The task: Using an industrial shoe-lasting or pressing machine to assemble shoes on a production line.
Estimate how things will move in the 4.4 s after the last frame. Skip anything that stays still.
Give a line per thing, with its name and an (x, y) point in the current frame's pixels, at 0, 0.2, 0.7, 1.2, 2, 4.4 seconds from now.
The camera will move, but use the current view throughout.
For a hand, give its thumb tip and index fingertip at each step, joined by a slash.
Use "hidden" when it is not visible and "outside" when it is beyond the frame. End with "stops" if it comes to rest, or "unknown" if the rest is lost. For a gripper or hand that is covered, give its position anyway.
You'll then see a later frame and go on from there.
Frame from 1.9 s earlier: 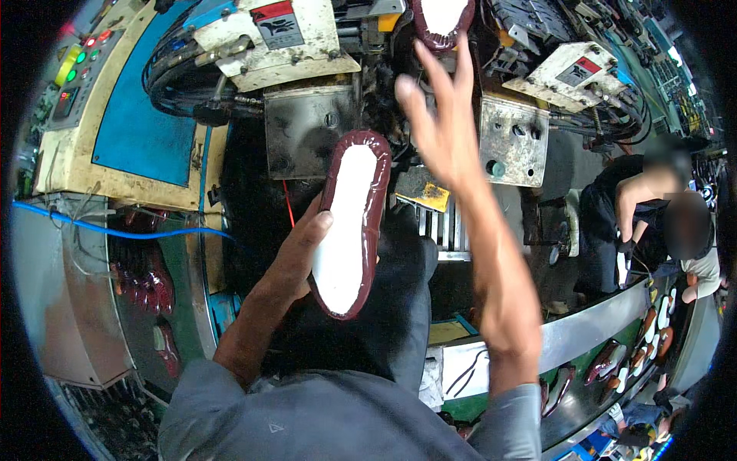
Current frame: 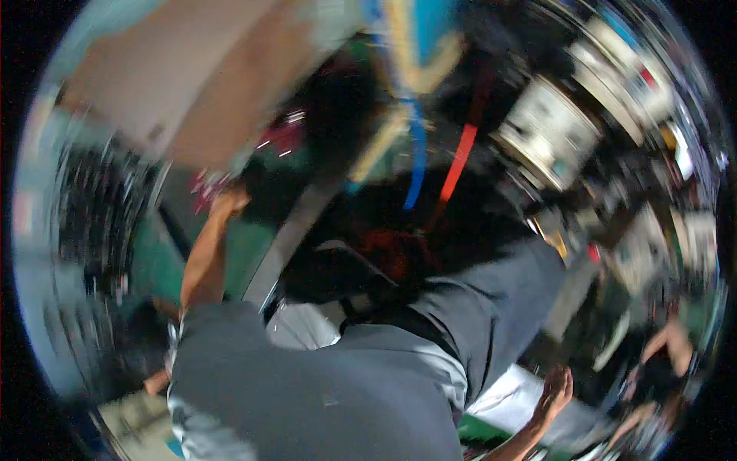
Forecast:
burgundy shoe with white insole: hidden hidden (410, 408) (479, 404) (511, 327) (533, 291)
left hand: (243, 194)/(240, 190) (308, 188)/(306, 188) (534, 318)/(548, 319) (528, 391)/(554, 381) (537, 294)/(561, 290) (550, 250)/(547, 244)
right hand: (566, 373)/(567, 365) (514, 423)/(519, 421) (385, 415)/(405, 429) (484, 421)/(480, 398) (493, 339)/(509, 321) (496, 341)/(516, 309)

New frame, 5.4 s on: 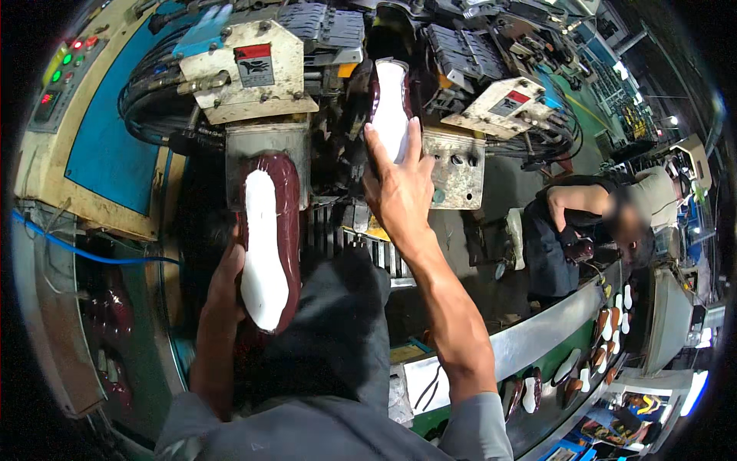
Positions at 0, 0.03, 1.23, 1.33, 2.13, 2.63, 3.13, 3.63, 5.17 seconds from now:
burgundy shoe with white insole: (268, 242) (266, 247) (329, 252) (333, 249) (349, 303) (352, 339) (343, 348) (341, 352) (224, 338)
metal pliers: (428, 388) (428, 388) (428, 388) (428, 388) (428, 388) (428, 377) (428, 363) (411, 339) (392, 338)
left hand: (239, 249)/(257, 214) (233, 255)/(253, 223) (315, 248)/(313, 224) (323, 251)/(319, 221) (341, 352)/(329, 295) (344, 379)/(339, 334) (343, 372)/(330, 330) (342, 371)/(329, 328) (235, 375)/(195, 341)
right hand: (374, 179)/(367, 133) (370, 176)/(365, 131) (365, 86)/(372, 63) (368, 89)/(374, 68) (361, 291)/(380, 252) (417, 343)/(432, 330) (411, 368)/(410, 360) (392, 329)/(409, 323) (394, 335)/(393, 326)

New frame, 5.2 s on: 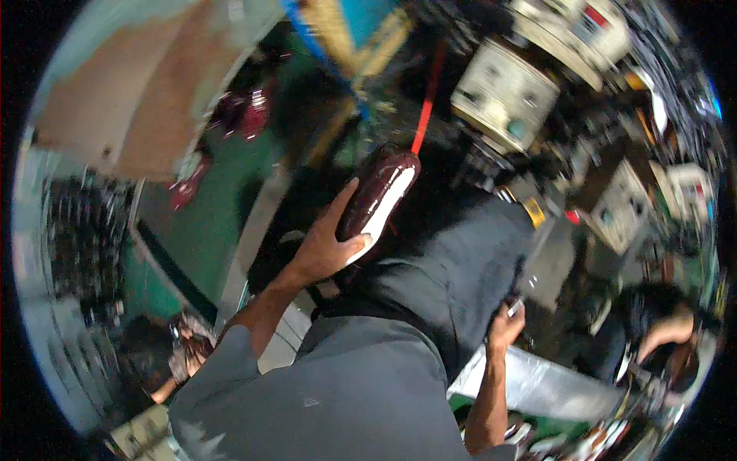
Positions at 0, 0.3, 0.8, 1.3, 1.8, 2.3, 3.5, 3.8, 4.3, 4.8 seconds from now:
burgundy shoe with white insole: (378, 202) (250, 200) (165, 188) hidden hidden hidden hidden hidden hidden hidden
burgundy shoe with white insole: hidden hidden hidden (372, 416) (378, 417) (506, 384) (496, 329) (496, 328) (490, 325) (489, 323)
metal pliers: (516, 304) (535, 305) (495, 349) (495, 360) (494, 371) stops
left hand: (368, 242)/(352, 183) (254, 210)/(234, 184) (162, 184)/(176, 173) (347, 133)/(356, 120) (510, 286)/(520, 286) (531, 357)/(550, 347) (512, 290)/(536, 280) (518, 280)/(542, 273) (512, 282)/(531, 280) (512, 287)/(528, 272)
right hand: (506, 305)/(509, 297) (520, 305)/(518, 301) (495, 341)/(489, 346) (470, 414)/(474, 418) (343, 404)/(359, 423) (474, 371)/(475, 367) (511, 301)/(542, 291) (530, 294)/(541, 284) (516, 296)/(532, 286) (528, 309)/(525, 287)

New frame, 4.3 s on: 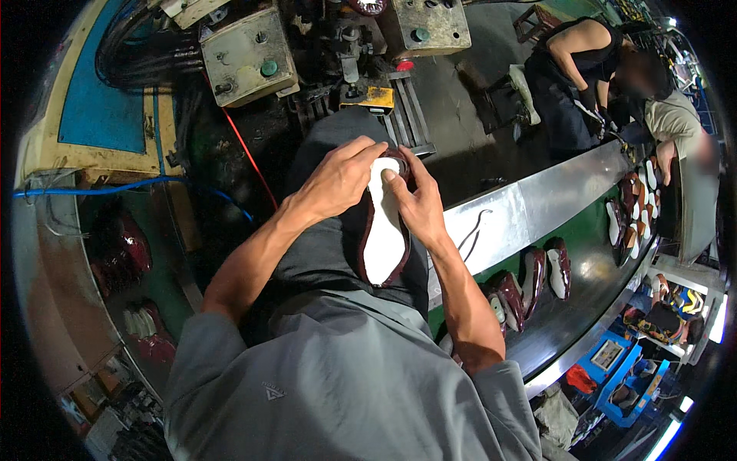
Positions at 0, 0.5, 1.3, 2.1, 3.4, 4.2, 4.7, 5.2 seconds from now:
burgundy shoe with white insole: (367, 5) (367, 5) (367, 5) (367, 5) (266, 138) (312, 73) (309, 82) (266, 177)
burgundy shoe with white insole: (385, 219) (391, 216) (390, 193) (392, 166) outside outside outside outside
left hand: (369, 168)/(384, 148) (377, 171)/(385, 145) (368, 138)/(367, 136) (363, 144)/(369, 138) (226, 128)/(280, 129) (289, 45)/(306, 61) (286, 56)/(306, 66) (251, 181)/(243, 157)
right hand: (388, 173)/(401, 150) (415, 170)/(402, 157) (388, 258)/(378, 221) (399, 246)/(386, 212) (329, 7)/outside outside outside (294, 107)/(298, 93)

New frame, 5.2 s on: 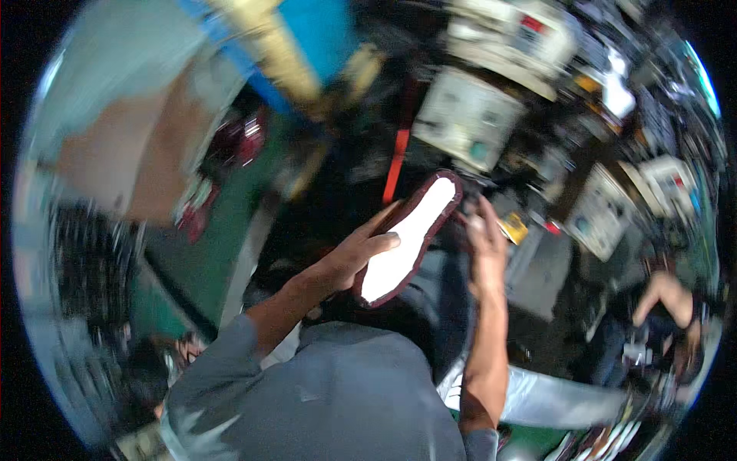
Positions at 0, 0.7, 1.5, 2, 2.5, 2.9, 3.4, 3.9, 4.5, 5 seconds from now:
burgundy shoe with white insole: (408, 239) (227, 209) hidden hidden hidden hidden hidden hidden hidden hidden
burgundy shoe with white insole: hidden hidden (342, 417) (346, 411) (347, 416) (389, 436) (488, 374) (479, 318) (458, 330) (458, 328)
left hand: (401, 242)/(404, 206) (235, 233)/(235, 211) (415, 267)/(429, 257) (457, 361)/(472, 359) (437, 363)/(451, 361) (440, 361)/(456, 361) (508, 349)/(531, 330) (490, 296)/(521, 290) (450, 361)/(498, 344) (453, 358)/(489, 347)
right hand: (472, 216)/(479, 199) (541, 331)/(535, 318) (362, 457)/(360, 456) (334, 408)/(356, 431) (354, 407)/(363, 416) (407, 431)/(410, 439) (459, 418)/(476, 411) (443, 336)/(488, 316) (444, 314)/(493, 311) (449, 316)/(490, 312)

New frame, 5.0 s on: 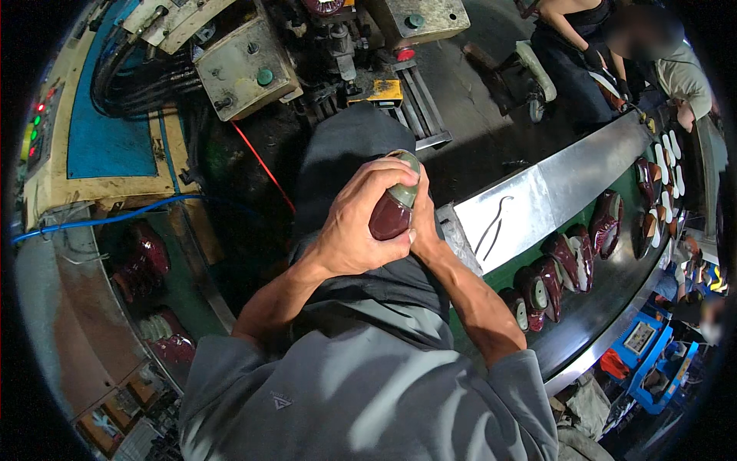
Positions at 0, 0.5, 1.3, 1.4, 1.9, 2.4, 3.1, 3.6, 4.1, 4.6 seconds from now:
burgundy shoe with white insole: (326, 6) (326, 6) (326, 6) (326, 6) (326, 6) outside (223, 87) (253, 85) (283, 39) (268, 20)
burgundy shoe with white insole: (394, 202) (394, 196) (390, 150) (386, 150) (386, 148) (434, 32) outside outside outside outside
left hand: (405, 229)/(413, 181) (407, 228)/(415, 185) (362, 108)/(358, 114) (366, 108)/(363, 110) (354, 113)/(355, 113) outside (218, 141)/(253, 124) (252, 132)/(275, 119) (281, 84)/(284, 84) (288, 97)/(272, 72)
right hand: (384, 201)/(411, 159) (387, 198)/(411, 157) (399, 214)/(381, 179) (400, 215)/(381, 181) (402, 211)/(385, 180) (440, 104)/(434, 59) (318, 6)/outside (301, 8)/outside outside outside

